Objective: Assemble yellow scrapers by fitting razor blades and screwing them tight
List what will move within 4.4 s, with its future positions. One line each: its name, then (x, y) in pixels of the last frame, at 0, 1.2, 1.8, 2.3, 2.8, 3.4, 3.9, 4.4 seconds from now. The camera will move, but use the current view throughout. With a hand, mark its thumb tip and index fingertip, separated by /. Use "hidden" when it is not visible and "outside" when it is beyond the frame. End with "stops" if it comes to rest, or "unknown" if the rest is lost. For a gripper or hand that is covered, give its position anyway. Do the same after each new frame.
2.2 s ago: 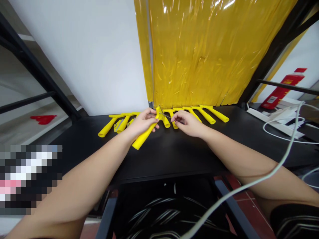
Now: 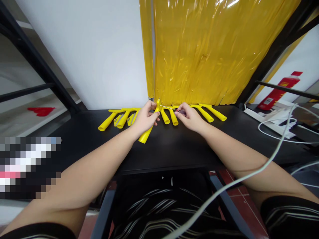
small screwdriver: (175, 111) (169, 134) stops
left hand: (160, 114)/(156, 109) (152, 112)/(148, 102) (154, 119)/(154, 112) unknown
right hand: (174, 113)/(179, 114) (172, 135)/(175, 136) (168, 129)/(164, 122) (168, 129)/(164, 122) (168, 130)/(163, 123) (169, 129)/(163, 122) (169, 128)/(162, 123) (173, 124)/(170, 119)

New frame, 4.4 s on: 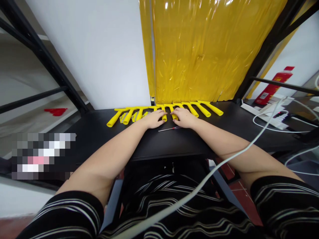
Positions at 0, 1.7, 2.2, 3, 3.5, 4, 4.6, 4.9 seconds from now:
yellow scraper handle: (140, 115) (140, 115) (140, 115) (140, 115) (139, 114) (134, 108) (172, 104) (180, 101)
right hand: (173, 120)/(170, 115) (166, 120)/(164, 120) (168, 119)/(167, 119) (171, 127)/(169, 127) (173, 130)/(173, 131) (172, 129)/(172, 131) (170, 102)/(171, 105) (175, 103)/(176, 104)

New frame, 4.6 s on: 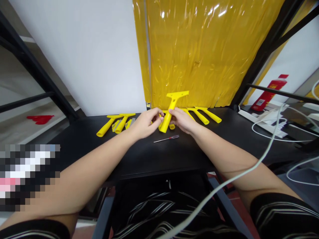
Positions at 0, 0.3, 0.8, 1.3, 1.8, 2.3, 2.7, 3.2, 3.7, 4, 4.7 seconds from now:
yellow scraper handle: (169, 112) (178, 108) (176, 109) (176, 110) (170, 116) (166, 119) (166, 119) (182, 109) (178, 113) (178, 113) (194, 106)
left hand: (161, 120)/(162, 118) (155, 125)/(156, 121) (156, 127)/(155, 123) (157, 127)/(158, 121) (158, 127)/(161, 121) (159, 129)/(161, 122) (158, 129)/(160, 122) stops
right hand: (167, 110)/(168, 113) (173, 110)/(174, 111) (171, 114)/(173, 114) (172, 115)/(173, 115) (169, 123)/(170, 120) (168, 126)/(168, 123) (167, 126)/(167, 123) (180, 116)/(180, 115) (180, 121)/(180, 117) (179, 121)/(179, 117) (191, 113)/(192, 112)

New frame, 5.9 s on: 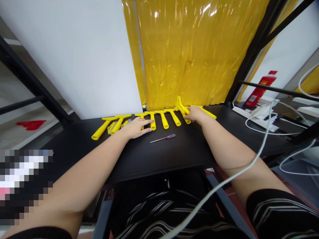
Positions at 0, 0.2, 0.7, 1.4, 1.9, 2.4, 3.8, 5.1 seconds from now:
yellow scraper handle: (186, 110) (186, 110) (186, 112) (202, 103) (202, 104) (214, 105) (166, 119) (171, 117)
left hand: (152, 129)/(154, 122) (152, 129)/(154, 122) (152, 129)/(154, 122) (152, 129)/(153, 121) (152, 129)/(153, 121) (151, 128)/(153, 120) (139, 118)/(142, 118) (130, 144)/(138, 143)
right hand: (185, 119)/(186, 116) (185, 120)/(187, 116) (185, 121)/(187, 117) (196, 111)/(198, 109) (199, 110)/(201, 110) (208, 111)/(213, 110) (165, 116)/(162, 114) (170, 115)/(168, 112)

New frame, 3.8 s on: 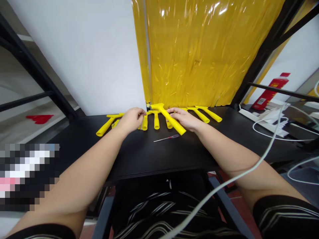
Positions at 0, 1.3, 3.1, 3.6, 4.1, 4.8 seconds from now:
yellow scraper handle: (170, 119) (176, 117) stops
small yellow clamp plate: hidden (138, 144) (161, 145) stops
steel razor blade: hidden (143, 143) (165, 144) stops
yellow scraper handle: (106, 125) (106, 125) (105, 121) (101, 121) (97, 122) (99, 125)
yellow scraper handle: (122, 123) (122, 123) (120, 125) (115, 124) stops
left hand: (143, 117)/(146, 117) (134, 142)/(142, 142) (124, 118)/(125, 116) (119, 119)/(120, 116) (118, 116)/(118, 112) (129, 125)/(129, 128)
right hand: (170, 116)/(167, 113) (174, 115)/(173, 111) stops

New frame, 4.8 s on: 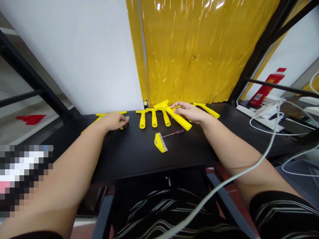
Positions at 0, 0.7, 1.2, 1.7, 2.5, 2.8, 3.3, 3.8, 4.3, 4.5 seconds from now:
yellow scraper handle: (175, 116) (176, 115) (176, 115) (176, 116) (149, 121) (144, 122) (142, 118) stops
left hand: (126, 123)/(126, 126) (106, 121)/(103, 117) (109, 123)/(103, 119) unknown
right hand: (173, 113)/(172, 110) (173, 114)/(173, 109) (173, 114)/(173, 109) (173, 113)/(173, 109) (163, 131)/(162, 128) (179, 134)/(177, 136) (166, 153)/(157, 141) (164, 155)/(152, 137) (161, 155)/(150, 134) (165, 153)/(154, 132)

